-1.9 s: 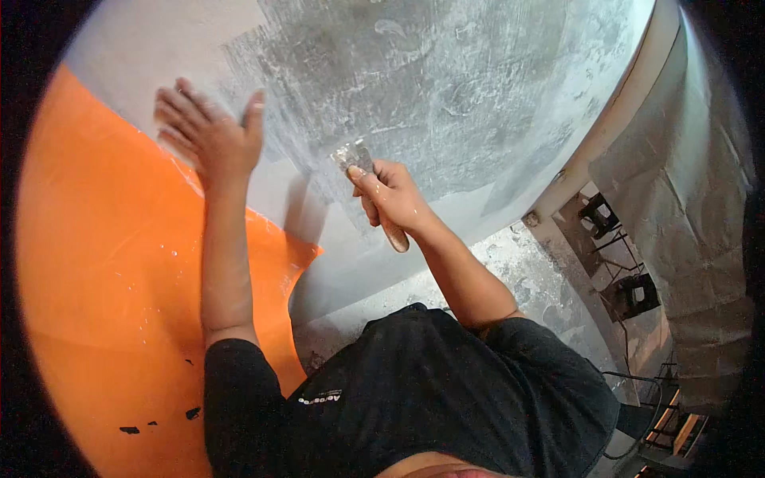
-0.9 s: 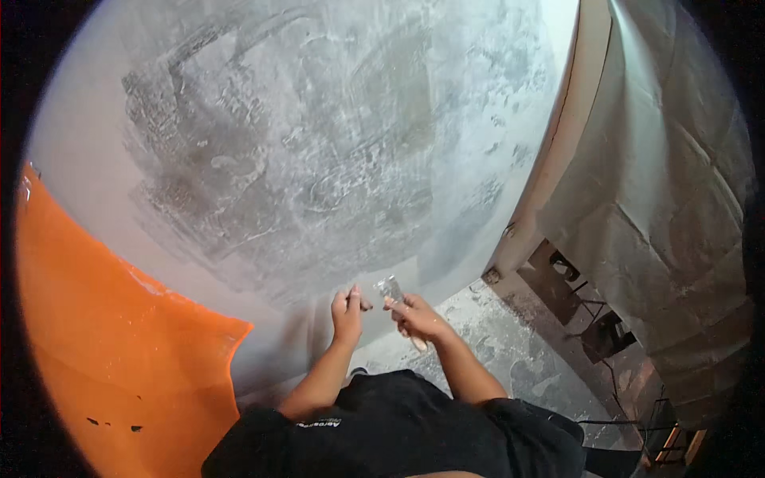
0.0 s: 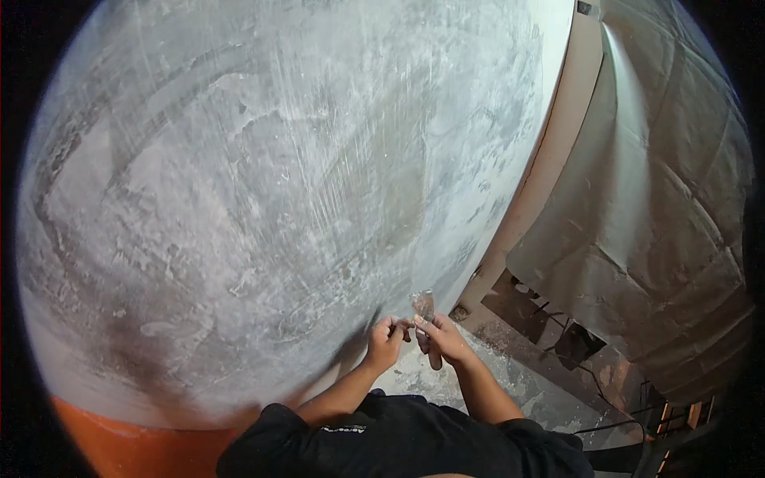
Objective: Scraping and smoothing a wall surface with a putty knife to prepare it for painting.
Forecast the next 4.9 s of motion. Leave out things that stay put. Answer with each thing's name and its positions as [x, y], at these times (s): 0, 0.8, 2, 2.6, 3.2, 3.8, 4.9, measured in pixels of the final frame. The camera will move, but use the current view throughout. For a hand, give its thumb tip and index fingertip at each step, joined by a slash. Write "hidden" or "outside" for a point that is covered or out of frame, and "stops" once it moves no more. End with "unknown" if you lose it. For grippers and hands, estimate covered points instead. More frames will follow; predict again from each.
wooden-handled putty knife: [427, 327] [456, 287] [412, 301] [305, 303] [274, 334] [268, 330] [272, 337]
left hand: [402, 320]/[406, 325] [423, 288]/[428, 296] [384, 328]/[396, 343] [220, 382]/[200, 382] [214, 395]/[210, 382] [213, 404]/[213, 393] [227, 388]/[225, 386]
right hand: [418, 317]/[416, 327] [459, 268]/[442, 294] [410, 309]/[397, 278] [304, 306]/[285, 275] [285, 339]/[264, 314] [273, 342]/[262, 308] [274, 354]/[256, 318]

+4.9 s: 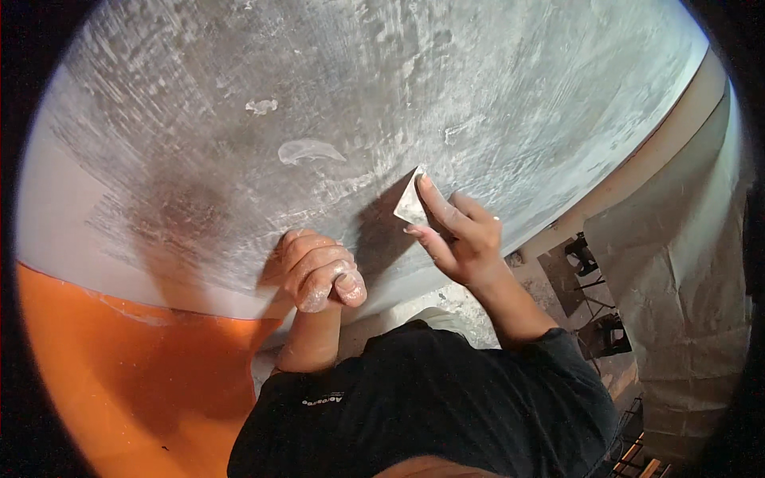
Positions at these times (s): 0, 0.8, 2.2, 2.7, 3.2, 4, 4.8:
wooden-handled putty knife: [424, 213] [456, 187] [462, 185] [427, 207] [426, 202] [423, 232] [441, 281]
right hand: [413, 234]/[418, 184] [442, 186]/[441, 197] [436, 184]/[440, 212] [428, 192]/[437, 215] [421, 190]/[425, 223] [405, 220]/[419, 247] [421, 279]/[425, 276]

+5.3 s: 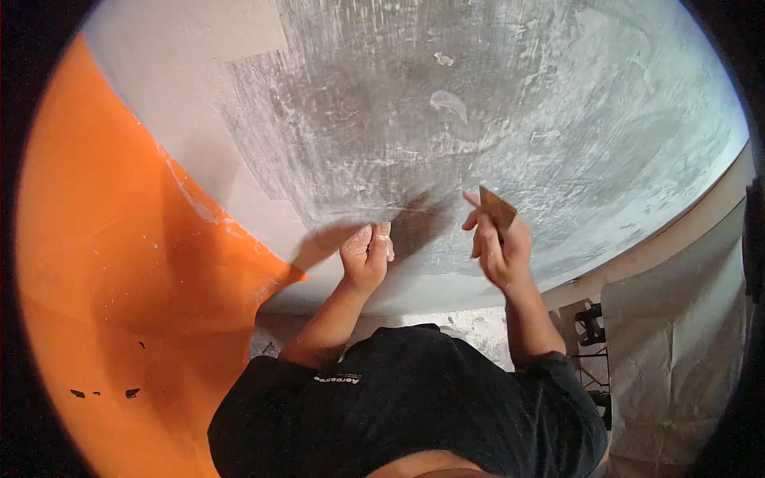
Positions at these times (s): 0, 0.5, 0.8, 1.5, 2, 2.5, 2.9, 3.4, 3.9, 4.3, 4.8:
wooden-handled putty knife: [500, 227] [505, 165] [510, 165] [502, 172] [504, 166] [491, 169] [512, 161] [479, 171] [508, 164] [504, 164] [499, 162]
left hand: [380, 226]/[383, 248] [399, 220]/[396, 216] [402, 219]/[398, 222] stops
right hand: [481, 217]/[479, 193] [501, 157]/[519, 125] [505, 165]/[519, 133] [497, 181]/[523, 138] [486, 176]/[517, 138] [483, 176]/[507, 139] [487, 176]/[513, 136] [482, 174]/[506, 137] [487, 171]/[516, 137] [488, 166]/[519, 133] [478, 167]/[506, 134]

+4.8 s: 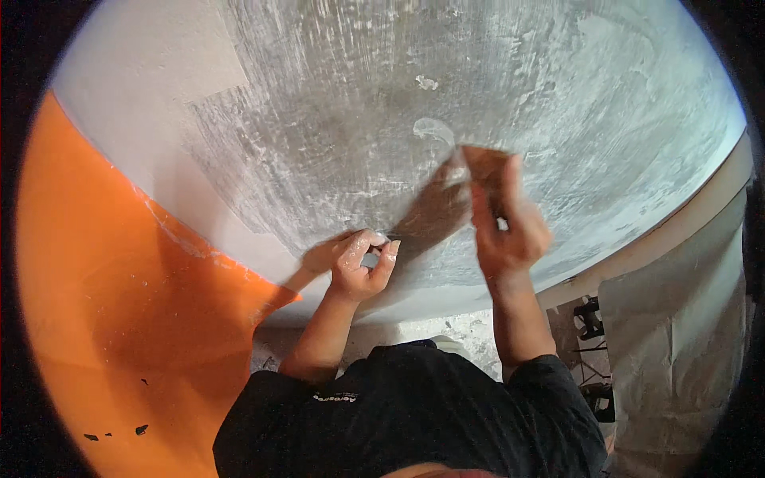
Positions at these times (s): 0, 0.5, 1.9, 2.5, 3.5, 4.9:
wooden-handled putty knife: [493, 186] [468, 192] [498, 177] [489, 178] [483, 180] [504, 154]
left hand: [394, 243]/[384, 248] [391, 244]/[384, 245] [387, 244]/[380, 250] [408, 224]/[402, 226] [406, 230]/[400, 231] [404, 231]/[398, 232]
right hand: [470, 191]/[500, 157] [473, 192]/[498, 158] [476, 185]/[503, 151] [475, 182]/[494, 146] [485, 180]/[502, 147] [487, 162]/[502, 128]

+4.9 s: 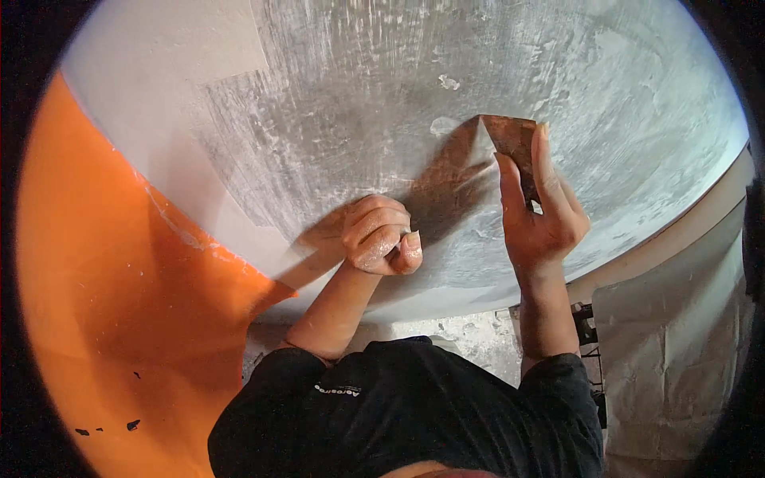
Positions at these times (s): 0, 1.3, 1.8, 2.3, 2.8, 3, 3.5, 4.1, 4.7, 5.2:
wooden-handled putty knife: [519, 158] [489, 160] [504, 149] [492, 155] [466, 172] [481, 165] [473, 166] [483, 167] [475, 264] [455, 281]
left hand: [413, 229]/[406, 230] [411, 230]/[404, 230] [412, 229]/[403, 232] [412, 228]/[404, 231] [413, 229]/[406, 230] [412, 228]/[405, 230] [410, 225]/[402, 229] [411, 223]/[401, 229] [433, 238]/[420, 229] [407, 213]/[410, 211]
right hand: [501, 165]/[519, 132] [492, 161]/[505, 124] [494, 159]/[506, 122] [483, 168]/[494, 127] [476, 174]/[485, 133] [487, 170]/[495, 128] [482, 173]/[490, 129] [475, 179]/[488, 134] [477, 246]/[484, 233] [454, 264]/[454, 261]

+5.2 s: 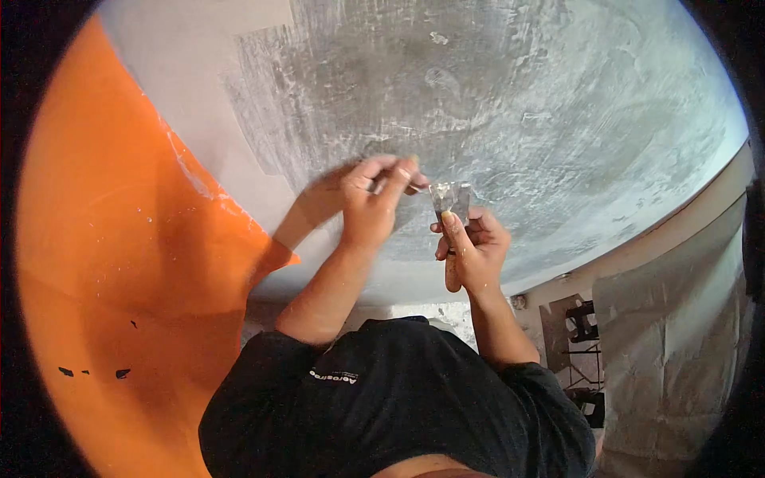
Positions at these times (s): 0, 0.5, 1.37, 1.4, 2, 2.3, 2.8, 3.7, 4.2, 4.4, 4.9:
wooden-handled putty knife: [452, 233] [458, 211] [491, 153] [492, 156] [488, 152] [479, 149] [464, 170] [445, 164] [440, 160] [443, 157] [435, 134]
left hand: [407, 166]/[410, 165] [425, 195]/[422, 192] [460, 167]/[472, 121] [460, 173]/[472, 122] [460, 189]/[467, 114] [453, 192]/[454, 108] [449, 187]/[442, 104] [429, 182]/[427, 108] [416, 166]/[429, 100] [431, 172]/[422, 100] [422, 138]/[408, 78]
right hand: [450, 216]/[450, 214] [461, 182]/[458, 199] [482, 113]/[488, 151] [483, 117]/[490, 154] [479, 107]/[482, 144] [472, 101]/[473, 138] [457, 113]/[454, 149] [442, 107]/[436, 135] [440, 102]/[430, 124] [442, 103]/[431, 123] [429, 78]/[428, 108]

